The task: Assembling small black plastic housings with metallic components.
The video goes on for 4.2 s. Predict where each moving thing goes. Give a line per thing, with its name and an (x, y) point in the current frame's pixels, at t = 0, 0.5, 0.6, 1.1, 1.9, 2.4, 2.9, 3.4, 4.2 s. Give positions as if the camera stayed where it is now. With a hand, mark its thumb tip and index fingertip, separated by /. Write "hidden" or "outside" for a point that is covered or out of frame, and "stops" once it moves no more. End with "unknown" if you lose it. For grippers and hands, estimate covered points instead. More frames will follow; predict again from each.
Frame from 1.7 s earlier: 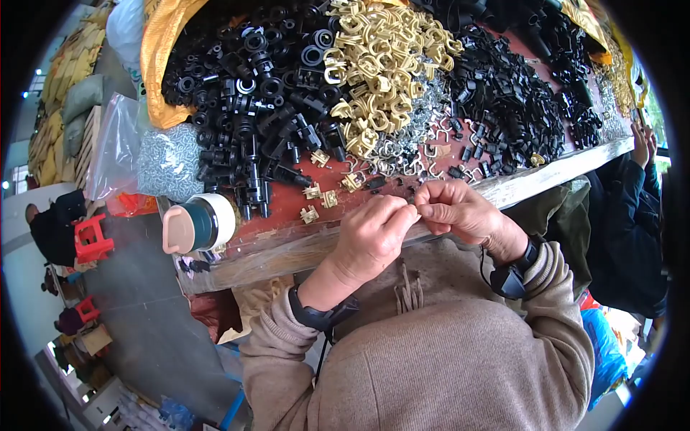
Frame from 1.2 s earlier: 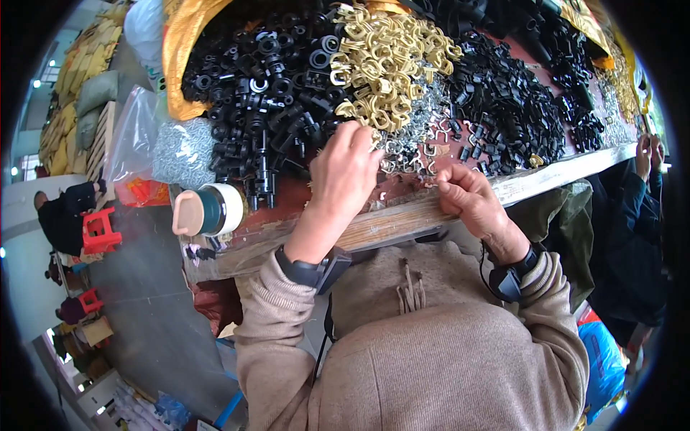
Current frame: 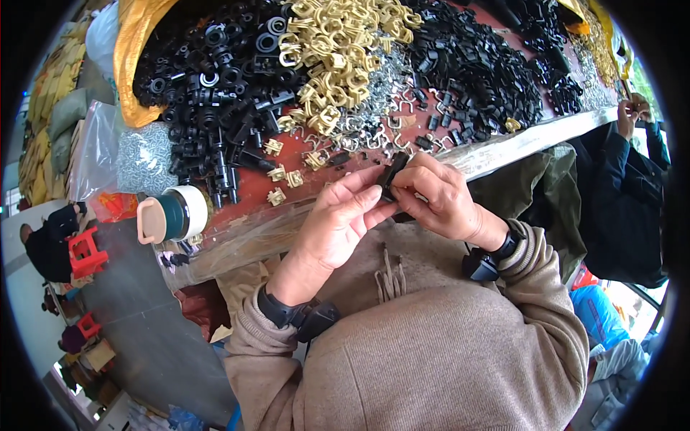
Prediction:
black plastic stemmed core: (392, 177) (400, 192) (400, 194) (392, 188) (367, 172) (368, 170) (375, 163) (369, 160) (384, 178)
bent metal spring clip: hidden hidden hidden hidden hidden hidden (398, 138) (389, 165) (392, 185)
left hand: (371, 186)/(386, 166) (387, 209)/(392, 185) (388, 210)/(393, 187) (386, 204)/(392, 185) (352, 183)/(363, 169) (352, 184)/(365, 172) (361, 180)/(372, 162) (356, 178)/(369, 157) (369, 192)/(383, 171)
right hand: (400, 192)/(402, 184) (406, 211)/(409, 206) (407, 212)/(410, 208) (400, 206)/(406, 202) (418, 124)/(417, 113) (409, 120)/(408, 105) (400, 132)/(399, 133) (394, 159)/(394, 163) (401, 184)/(408, 181)

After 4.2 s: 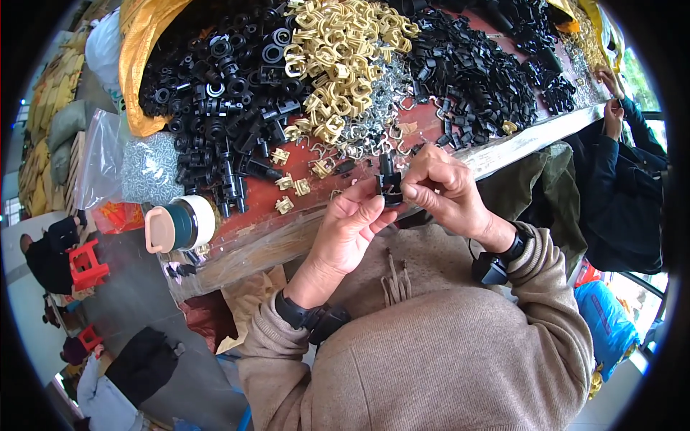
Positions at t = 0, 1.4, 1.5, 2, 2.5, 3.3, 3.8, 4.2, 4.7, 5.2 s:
beige plastic clip: (321, 168) (321, 168) (321, 168) (335, 174) (353, 183) (368, 239) (370, 252) (344, 228) (339, 209) (367, 209)
black plastic stemmed core: (389, 183) (295, 186) (294, 184) (292, 187) (326, 203) (362, 248) (364, 259) (346, 215) (335, 197) (370, 196)
bent metal spring clip: (397, 190) (301, 192) (300, 190) (298, 192) (329, 213) hidden hidden hidden hidden hidden
small black plastic button: (345, 166) (345, 166) (345, 166) (345, 166) (345, 166) (345, 166) (345, 166) (345, 166) (356, 191) (377, 213)
left hand: (376, 198)/(387, 177) (293, 202)/(294, 190) (292, 201)/(291, 189) (289, 203)/(292, 190) (306, 208)/(320, 204) (343, 233)/(371, 230) (344, 242)/(372, 242) (337, 230)/(353, 221) (334, 218)/(338, 199) (359, 216)/(368, 200)
right hand: (406, 188)/(412, 185) (349, 176)/(339, 167) (353, 176)/(345, 166) (317, 161)/(315, 145) (361, 202)/(342, 176) (385, 258)/(354, 231) (384, 261)/(360, 241) (369, 205)/(349, 178) (363, 200)/(349, 176) (378, 233)/(373, 197)

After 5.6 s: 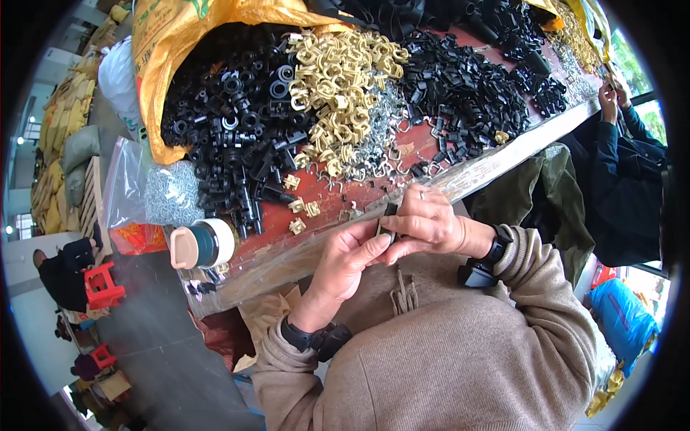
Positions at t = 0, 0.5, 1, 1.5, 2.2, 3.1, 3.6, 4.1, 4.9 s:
beige plastic clip: (383, 232) (357, 212) (355, 202) (375, 218) (374, 216) hidden hidden hidden hidden
black plastic stemmed core: (388, 219) (361, 204) (359, 195) (374, 223) (373, 218) hidden hidden hidden hidden
small black plastic button: (387, 232) (362, 214) hidden hidden hidden hidden hidden hidden hidden
black tubular housing: hidden hidden (415, 21) (415, 214) (408, 214) (425, 239) (432, 223) (554, 210) hidden
left hand: (382, 235)/(393, 224) (357, 218)/(363, 201) (352, 205)/(354, 188) (375, 226)/(378, 205) (375, 217)/(377, 203) (410, 243)/(393, 197) (415, 241)/(399, 198) (297, 199)/(279, 171) (317, 201)/(314, 177)
right hand: (392, 259)/(387, 223) (423, 79)/(421, 64) (418, 30)/(423, 15) (436, 226)/(424, 191) (425, 232)/(409, 196) (441, 289)/(391, 216) (449, 254)/(409, 198) (548, 195)/(558, 183) (424, 160)/(428, 158)

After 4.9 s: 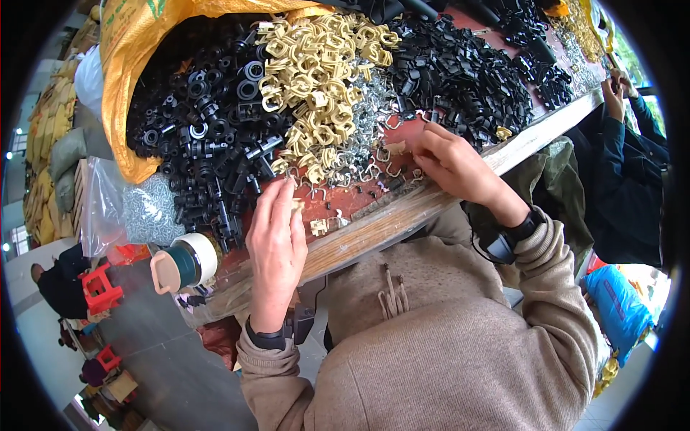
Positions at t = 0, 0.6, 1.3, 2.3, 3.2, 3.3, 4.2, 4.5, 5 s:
black plastic stemmed core: hidden (257, 161) (359, 214) (326, 234) (376, 232) (377, 232) (349, 205) (349, 206) (356, 201)
left hand: (300, 212)/(295, 185) (266, 178)/(255, 162) (339, 208)/(354, 188) (348, 224)/(341, 220) (361, 234)/(376, 216) (363, 235)/(377, 216) (340, 216)/(349, 201) (341, 218)/(349, 203) (347, 216)/(354, 198)
right hand: (418, 160)/(423, 158) (420, 194)/(422, 198) (392, 213)/(393, 216) (357, 220)/(359, 226) (392, 235)/(388, 231) (392, 237)/(388, 232) (396, 163)/(392, 155) (394, 159)/(395, 153) (384, 213)/(386, 203)

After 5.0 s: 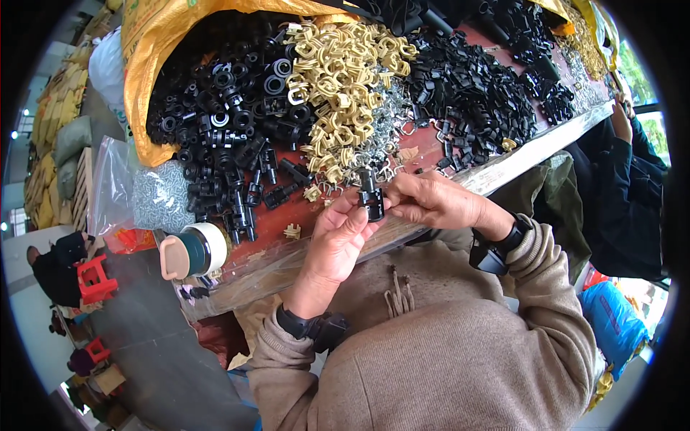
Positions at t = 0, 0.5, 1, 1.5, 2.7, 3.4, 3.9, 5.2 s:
black plastic stemmed core: (371, 198) (369, 209) (374, 211) (385, 214) (372, 207) (383, 211) (384, 212) (375, 217)
bent metal spring clip: hidden (391, 213) (391, 215) hidden (375, 214) hidden hidden hidden
beige plastic clip: (333, 207) (333, 207) (333, 207) (333, 207) (399, 184) (387, 223) (386, 214) (376, 225)
left hand: (362, 212)/(368, 195) (360, 224)/(371, 202) (360, 224)/(371, 207) (376, 233)/(386, 216) (366, 220)/(370, 210) (375, 229)/(379, 214) (372, 223)/(378, 214) (369, 226)/(378, 216)
right hand: (396, 212)/(399, 203) (397, 208)/(398, 206) (403, 214)/(409, 209) (403, 232)/(403, 226) (400, 189)/(396, 191) (393, 216)/(394, 209) (389, 213)/(393, 210) (411, 205)/(409, 190)

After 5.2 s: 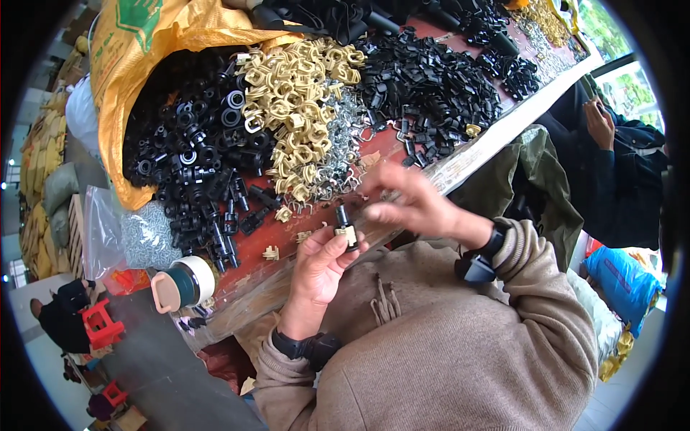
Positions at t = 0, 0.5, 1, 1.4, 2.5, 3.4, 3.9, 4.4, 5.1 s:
black plastic stemmed core: (345, 227) (341, 216) (351, 210) (348, 209) (349, 208) (342, 225) (353, 235) (354, 236) hidden
beige plastic clip: (346, 235) (344, 225) (351, 222) (346, 222) (348, 218) (338, 228) (350, 234) (355, 234) hidden
small black plastic button: hidden hidden (390, 187) (353, 220) hidden hidden hidden hidden hidden
black tubular housing: hidden hidden hidden hidden (371, 28) (403, 153) (385, 225) (381, 234) (392, 244)
left hand: (339, 237)/(348, 226) (333, 227)/(341, 215) (344, 225)/(349, 211) (343, 232)/(351, 214) (340, 220)/(345, 203) (335, 229)/(338, 207) (359, 240)/(352, 219) (363, 240)/(354, 216) (379, 259)/(348, 208)
right hand: (377, 210)/(372, 196) (421, 137)/(422, 131) (395, 187)/(400, 184) (356, 230)/(360, 217) (383, 41)/(386, 31) (420, 139)/(401, 133) (386, 248)/(371, 215) (380, 257)/(367, 221) (414, 282)/(355, 235)

